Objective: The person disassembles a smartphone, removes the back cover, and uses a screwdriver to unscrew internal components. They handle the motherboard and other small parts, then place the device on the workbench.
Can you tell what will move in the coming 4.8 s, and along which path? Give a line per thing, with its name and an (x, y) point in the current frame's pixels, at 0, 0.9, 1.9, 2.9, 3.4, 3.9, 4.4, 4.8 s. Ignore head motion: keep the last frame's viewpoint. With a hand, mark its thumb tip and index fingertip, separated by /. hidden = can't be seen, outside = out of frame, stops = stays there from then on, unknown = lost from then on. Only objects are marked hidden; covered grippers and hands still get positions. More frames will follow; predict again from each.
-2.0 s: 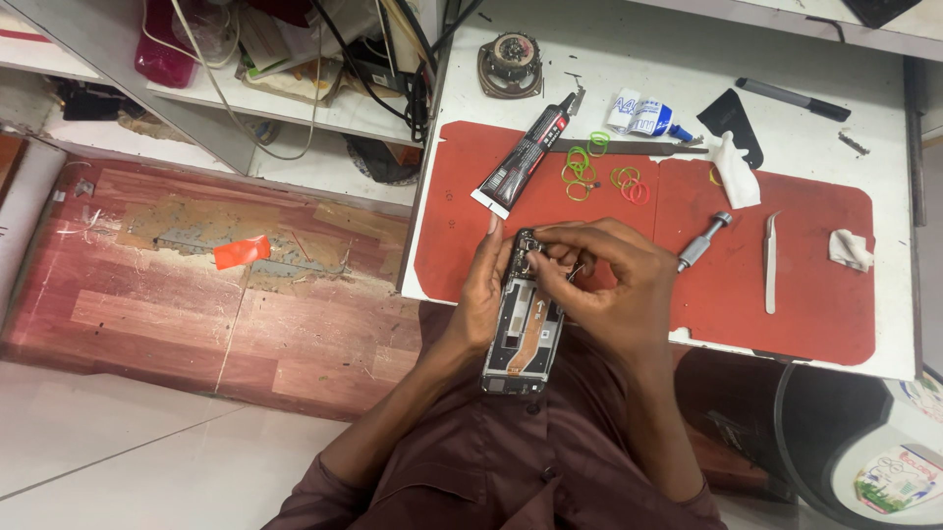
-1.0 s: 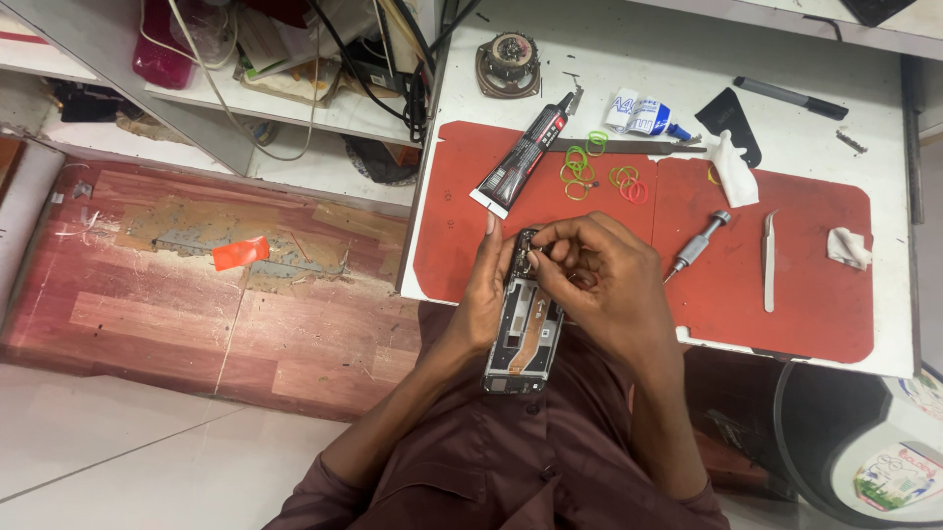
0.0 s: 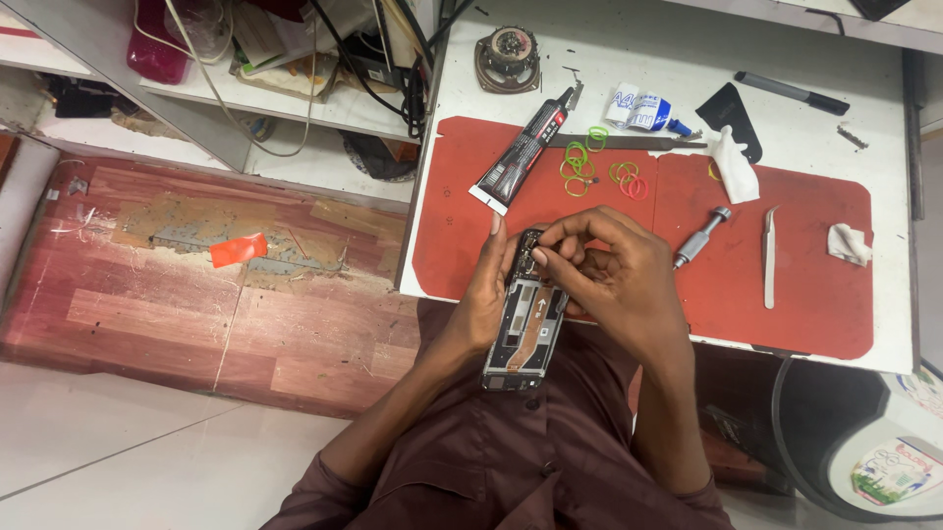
opened smartphone with exposed internals: (525, 312) (530, 314) (562, 296) stops
left hand: (488, 223)/(563, 247) (517, 246)/(572, 245) (505, 219)/(532, 193) (530, 238)/(544, 210) (530, 240)/(542, 211) (555, 255)/(552, 208) (536, 243)/(552, 208) (530, 237)/(540, 208)
right hand: (540, 256)/(545, 240) (576, 228)/(580, 193) (573, 267)/(616, 206) (579, 273)/(623, 213) (579, 273)/(620, 213) (580, 275)/(626, 215) (585, 272)/(627, 212) (570, 269)/(609, 210)

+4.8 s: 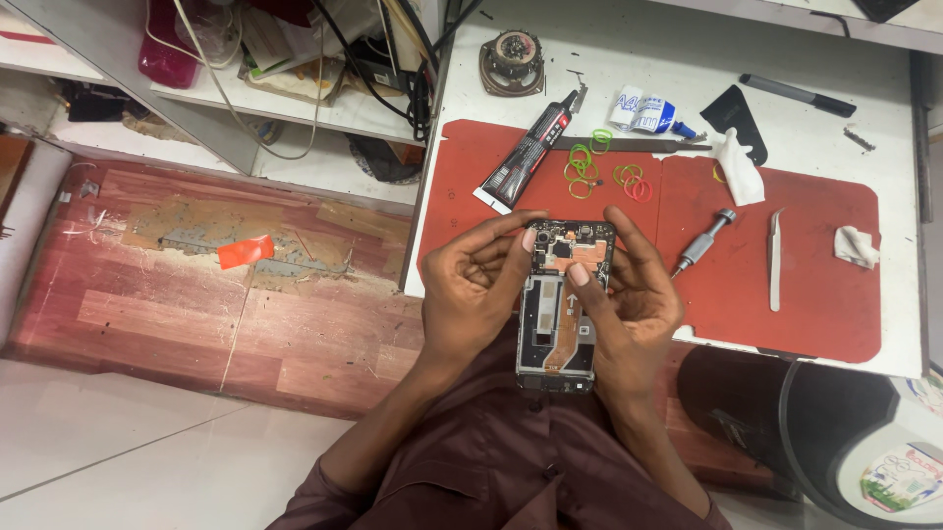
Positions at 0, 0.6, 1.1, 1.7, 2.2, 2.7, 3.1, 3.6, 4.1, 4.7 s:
opened smartphone with exposed internals: (566, 305) (539, 302) (532, 278) (539, 280) (541, 272) (544, 275) stops
tiny dark phone component: (598, 183) (598, 183) (598, 183) (588, 182) (563, 210) (535, 242) (531, 231) hidden hidden hidden
left hand: (533, 239)/(543, 210) (527, 238)/(525, 204) (523, 251)/(510, 187) (526, 260)/(519, 191) (526, 249)/(523, 187) (533, 252)/(530, 189) (535, 272)/(535, 190) (542, 279)/(532, 188) (540, 282)/(528, 189) (540, 264)/(534, 187)
right hand: (573, 271)/(611, 212) (565, 265)/(590, 203) (612, 185)/(606, 170) (600, 183)/(603, 179) (554, 261)/(560, 247) (545, 256)/(553, 238) (544, 253)/(549, 227) (546, 253)/(552, 230) (549, 252)/(552, 233) (543, 254)/(543, 225)

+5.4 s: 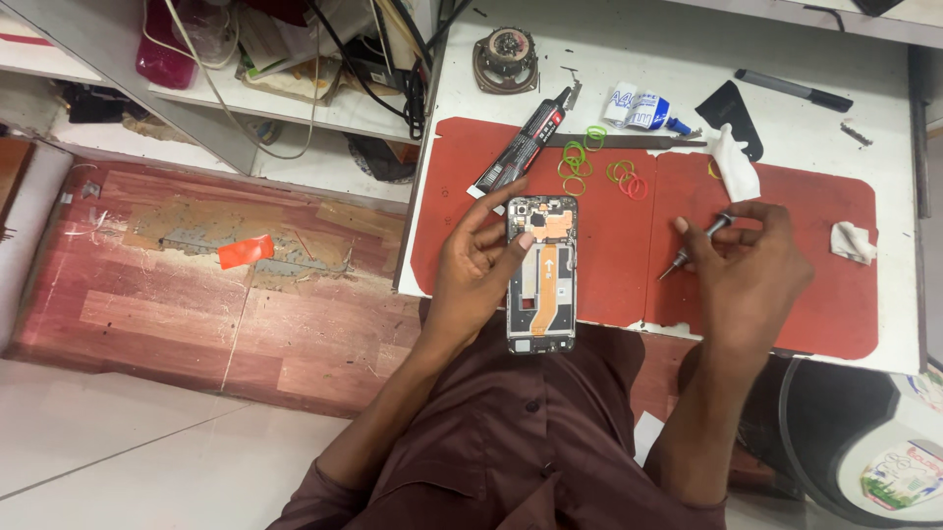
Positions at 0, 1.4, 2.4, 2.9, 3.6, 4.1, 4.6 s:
opened smartphone with exposed internals: (541, 274) (536, 282) (535, 292) (535, 293) stops
grey precision screwdriver: (698, 243) (658, 215) (650, 227) (644, 227) stops
left hand: (533, 239)/(521, 182) (548, 252)/(528, 190) (563, 245)/(542, 229) (564, 245)/(542, 228) (563, 244)/(544, 231) stops
right hand: (682, 224)/(731, 211) (656, 217)/(705, 165) (648, 224)/(702, 184) (637, 219)/(692, 180) stops

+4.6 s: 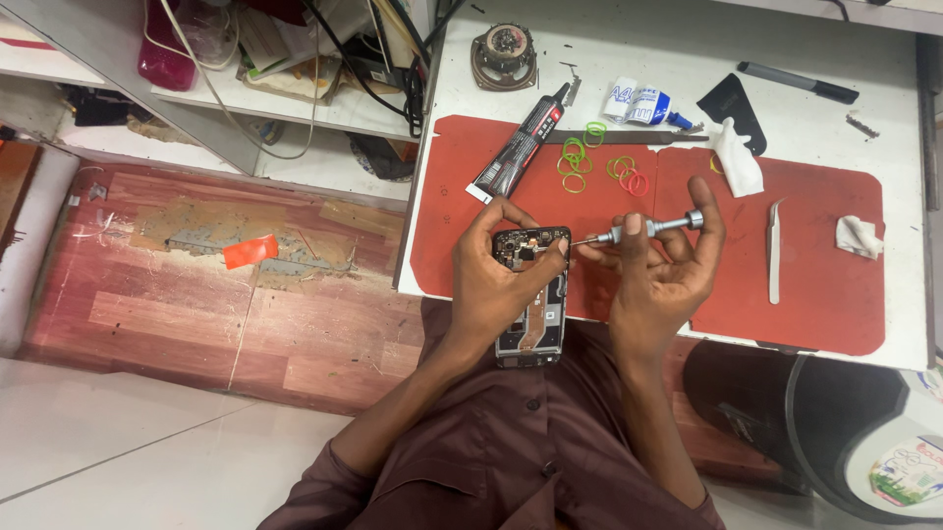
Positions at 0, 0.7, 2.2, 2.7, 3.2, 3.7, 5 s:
grey precision screwdriver: (641, 230) (641, 233) (611, 236) (613, 231) (617, 237) (614, 243) (625, 243)
right hand: (633, 219)/(697, 178) (627, 224)/(705, 186) (608, 242)/(637, 203) (600, 244)/(646, 202) (609, 246)/(667, 201) (611, 251)/(659, 208) (625, 243)/(687, 207)

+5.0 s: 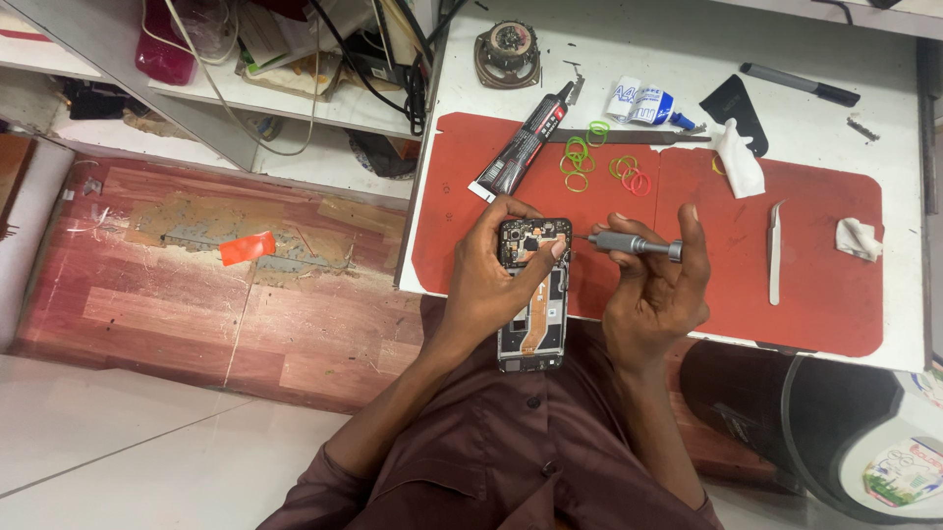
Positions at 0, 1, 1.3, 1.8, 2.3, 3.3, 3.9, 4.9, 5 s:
grey precision screwdriver: (628, 243) (615, 245) (621, 243) (633, 243) (631, 241) (630, 220) (630, 221) (611, 235) (603, 235)
right hand: (627, 243)/(690, 208) (616, 246)/(664, 211) (625, 249)/(681, 210) (633, 244)/(699, 212) (626, 241)/(698, 204) (623, 230)/(676, 180) (622, 231)/(676, 182) (595, 242)/(645, 201) (600, 240)/(630, 204)

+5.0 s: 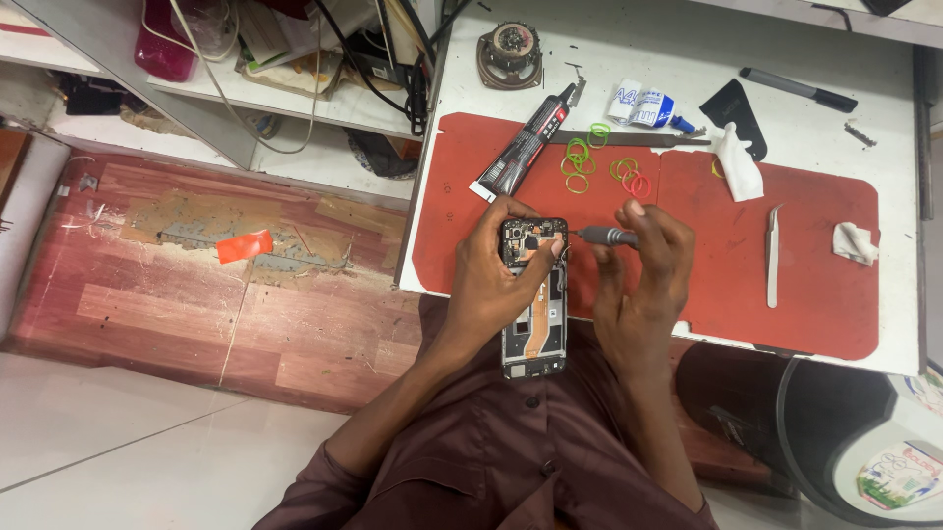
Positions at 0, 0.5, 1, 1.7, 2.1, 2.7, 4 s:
right hand: (602, 241)/(633, 205) (611, 244)/(638, 211) (612, 238)/(633, 204) (617, 236)/(633, 200) (608, 232)/(642, 196) (604, 241)/(626, 212) (630, 236)/(649, 203)

